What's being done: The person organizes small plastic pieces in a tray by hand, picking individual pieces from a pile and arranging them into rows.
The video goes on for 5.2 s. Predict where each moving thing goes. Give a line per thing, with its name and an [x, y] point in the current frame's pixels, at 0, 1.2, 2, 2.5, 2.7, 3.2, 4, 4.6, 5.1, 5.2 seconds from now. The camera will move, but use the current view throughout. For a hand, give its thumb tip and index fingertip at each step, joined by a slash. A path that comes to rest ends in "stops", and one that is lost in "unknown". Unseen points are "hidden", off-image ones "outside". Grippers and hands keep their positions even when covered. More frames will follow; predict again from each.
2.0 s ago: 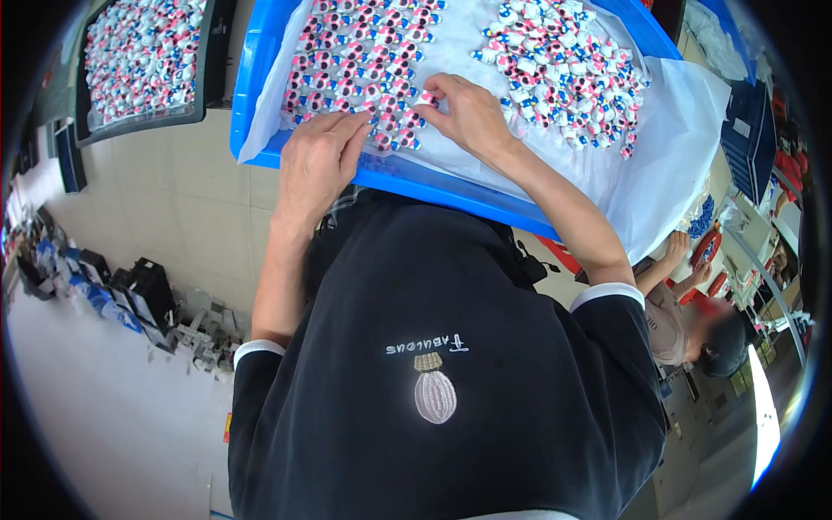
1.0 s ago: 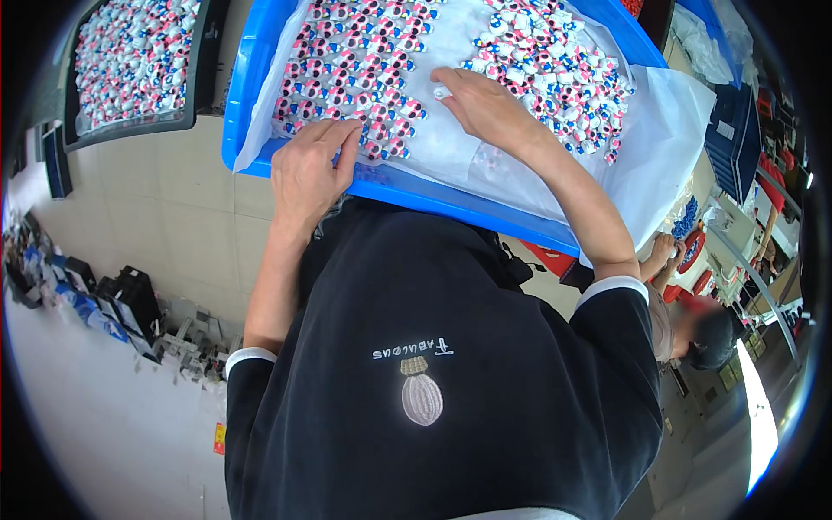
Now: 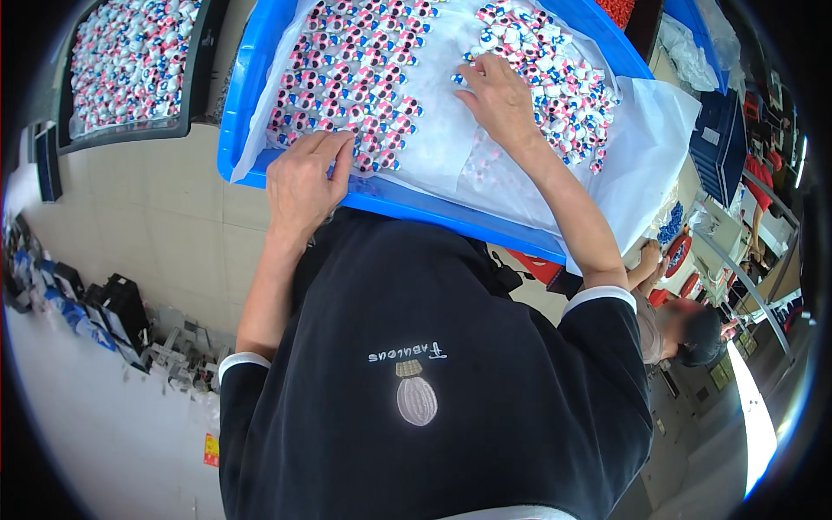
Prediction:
small pink, white and blue figurine: [462, 78] [415, 89] [415, 89] [415, 89] [415, 88] [691, 193] hidden hidden hidden hidden
small pink, white and blue figurine: hidden [492, 61] [430, 69] [418, 69] [422, 70] [422, 70] [422, 70] [422, 87] stops
right hand: [467, 90]/[463, 73] [482, 67]/[497, 55] [435, 68]/[435, 67] [425, 96]/[417, 75] [428, 99]/[413, 78] [683, 189]/[689, 190] [529, 92]/[530, 71] [419, 97]/[415, 77] [475, 96]/[477, 74] [475, 97]/[479, 74]

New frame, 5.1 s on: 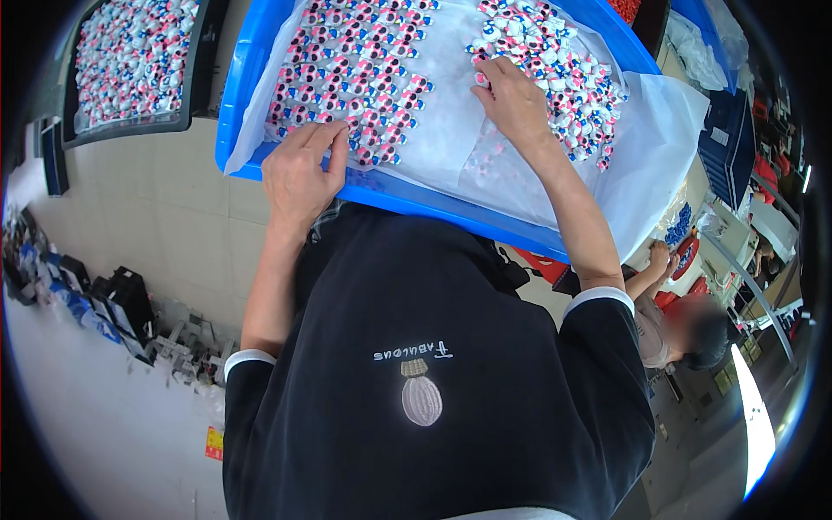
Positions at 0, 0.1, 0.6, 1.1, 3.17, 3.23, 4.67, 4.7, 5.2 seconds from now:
small pink, white and blue figurine: [482, 78] [481, 78] [464, 80] [422, 65] stops
small pink, white and blue figurine: hidden hidden hidden hidden hidden hidden [482, 64] [480, 64] [437, 18]
right hand: [477, 91]/[479, 68] [478, 91]/[482, 68] [462, 90]/[466, 69] [430, 73]/[429, 55] [449, 51]/[448, 34] [465, 45]/[466, 29] [478, 70]/[486, 59] [475, 72]/[486, 62] [434, 16]/[462, 22]

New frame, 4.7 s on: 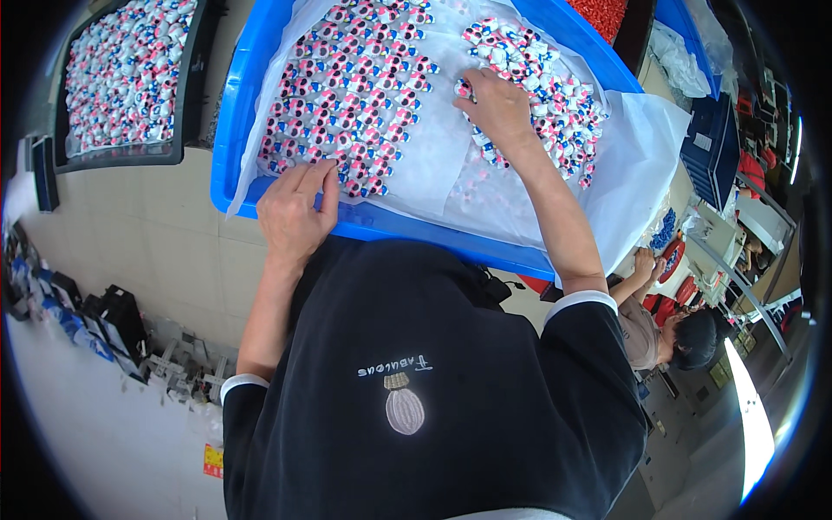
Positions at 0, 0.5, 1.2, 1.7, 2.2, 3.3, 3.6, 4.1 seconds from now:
small pink, white and blue figurine: [464, 90] [422, 44] [430, 49] hidden hidden hidden hidden hidden
small pink, white and blue figurine: hidden hidden [466, 32] [434, 45] [431, 46] [439, 38] stops
small pink, white and blue figurine: hidden hidden hidden hidden hidden [479, 31] [451, 18] [453, 18]
right hand: [459, 99]/[470, 88] [420, 44]/[447, 48] [462, 35]/[465, 23] [450, 35]/[456, 27] [444, 33]/[448, 22] [473, 38]/[471, 23] [459, 24]/[451, 9] [452, 21]/[448, 7]

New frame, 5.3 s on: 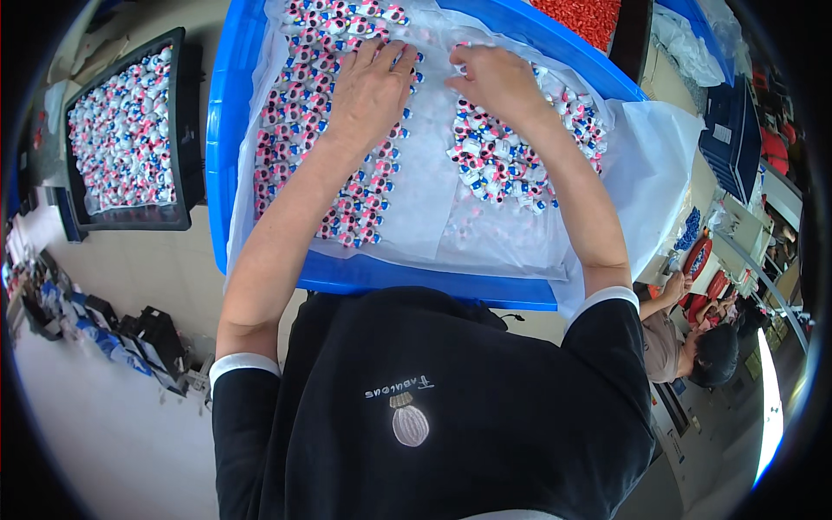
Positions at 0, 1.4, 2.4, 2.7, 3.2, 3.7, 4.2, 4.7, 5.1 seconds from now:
small pink, white and blue figurine: hidden [458, 52] [443, 38] [449, 38] [426, 54] [427, 22] [418, 40] hidden hidden
left hand: [408, 76]/[412, 50] [423, 76]/[420, 43] [406, 76]/[406, 60] [413, 67]/[415, 48] [428, 69]/[424, 44] [422, 88]/[418, 58] [417, 135]/[411, 115] [415, 220]/[413, 197] [444, 194]/[438, 176]
right hand: [457, 75]/[459, 61] [450, 58]/[466, 48] [450, 43]/[452, 35] [455, 49]/[458, 26] [428, 68]/[425, 51] [437, 28]/[440, 15] [562, 220]/[543, 174] [571, 518]/outside [511, 171]/[503, 151]

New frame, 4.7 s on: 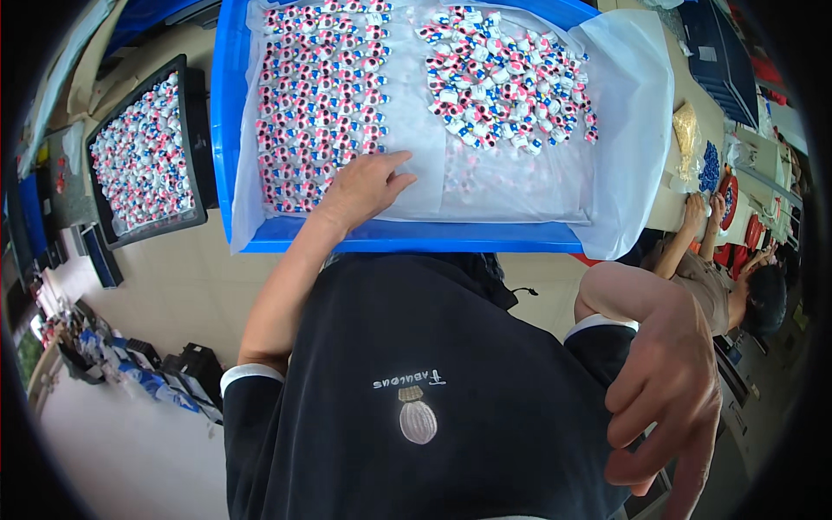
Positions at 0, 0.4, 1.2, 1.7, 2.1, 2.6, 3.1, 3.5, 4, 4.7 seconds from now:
small pink, white and blue figurine: hidden [488, 105] [392, 199] stops
small pink, white and blue figurine: hidden hidden hidden hidden [479, 130] [436, 158] [394, 187] stops
small pink, white and blue figurine: hidden hidden hidden hidden hidden hidden hidden hidden [469, 135] [395, 169]
left hand: [412, 179]/[408, 161] [434, 149]/[427, 136] [397, 256]/[367, 224] [404, 244]/[378, 204] [406, 246]/[379, 206] [416, 248]/[385, 208] [432, 258]/[399, 207] [436, 263]/[400, 212] [430, 260]/[400, 209] [432, 256]/[398, 205]
right hand: [638, 482]/outside [491, 111]/[478, 95] [399, 208]/[396, 191] [402, 204]/[394, 193] [488, 136]/[480, 123] [420, 184]/[413, 170] [412, 186]/[396, 177] [409, 186]/[392, 174] [458, 143]/[466, 121] [405, 171]/[411, 168]

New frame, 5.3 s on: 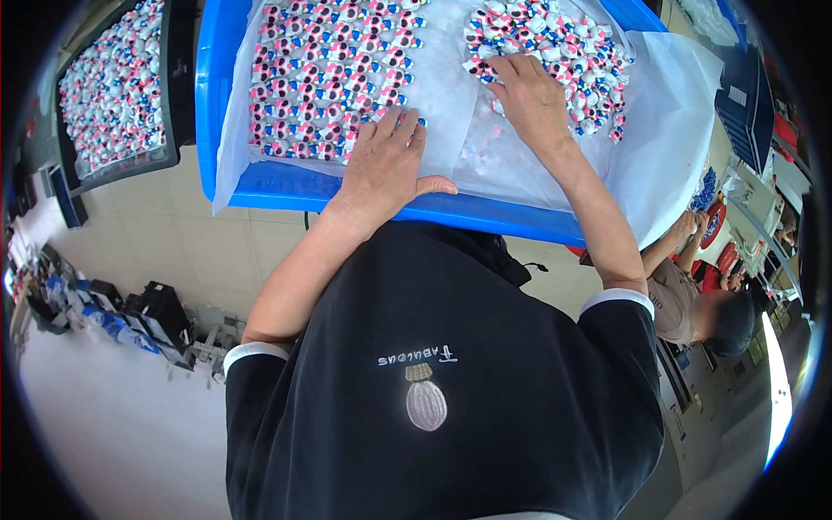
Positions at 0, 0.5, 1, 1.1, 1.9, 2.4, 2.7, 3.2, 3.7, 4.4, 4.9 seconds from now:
small pink, white and blue figurine: [487, 74] [465, 83] [418, 100] [420, 99] [422, 99] hidden hidden hidden hidden hidden hidden
small pink, white and blue figurine: hidden hidden [473, 68] [472, 67] [428, 82] [428, 82] hidden hidden hidden hidden hidden
small pink, white and blue figurine: hidden hidden hidden hidden [499, 60] [441, 64] [422, 55] hidden hidden hidden hidden
small pink, white and blue figurine: hidden hidden hidden hidden hidden hidden [467, 36] [456, 43] [447, 37] [433, 46] [436, 49]
small pink, white and blue figurine: hidden hidden hidden hidden hidden hidden hidden hidden hidden [475, 22] [457, 22]
left hand: [449, 188]/[417, 132] [448, 186]/[414, 132] [452, 178]/[422, 125] [455, 177]/[426, 123] [452, 172]/[427, 120] [460, 154]/[434, 103] [464, 135]/[435, 84] [419, 69]/[420, 58] [423, 75]/[429, 67] [435, 88]/[441, 56] [437, 93]/[436, 59]
right hand: [489, 88]/[494, 65] [470, 95]/[468, 66] [489, 75]/[478, 58] [487, 79]/[474, 65] [487, 63]/[498, 44] [454, 71]/[435, 47] [473, 52]/[465, 31] [460, 52]/[458, 37] [461, 50]/[452, 37] [469, 26]/[481, 16] [451, 33]/[459, 11]

